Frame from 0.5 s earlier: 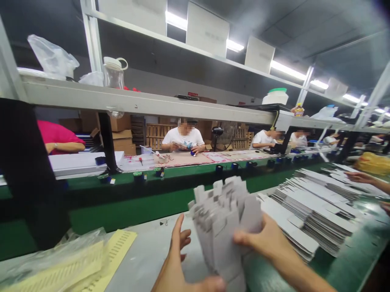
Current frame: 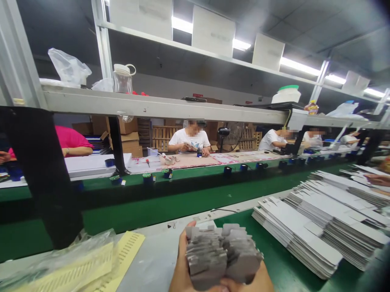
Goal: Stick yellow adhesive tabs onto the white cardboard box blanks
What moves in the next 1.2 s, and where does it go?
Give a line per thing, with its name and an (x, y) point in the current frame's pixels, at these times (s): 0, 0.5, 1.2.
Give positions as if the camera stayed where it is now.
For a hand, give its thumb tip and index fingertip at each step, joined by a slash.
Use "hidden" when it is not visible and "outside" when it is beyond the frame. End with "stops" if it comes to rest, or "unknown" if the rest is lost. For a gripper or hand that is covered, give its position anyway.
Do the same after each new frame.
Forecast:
stack of white cardboard box blanks: (223, 256) (213, 249) (207, 261)
left hand: (222, 283)/(193, 222) (209, 263)/(182, 217) (203, 263)/(191, 230)
right hand: (218, 276)/(220, 236) (222, 275)/(223, 224) (231, 288)/(201, 228)

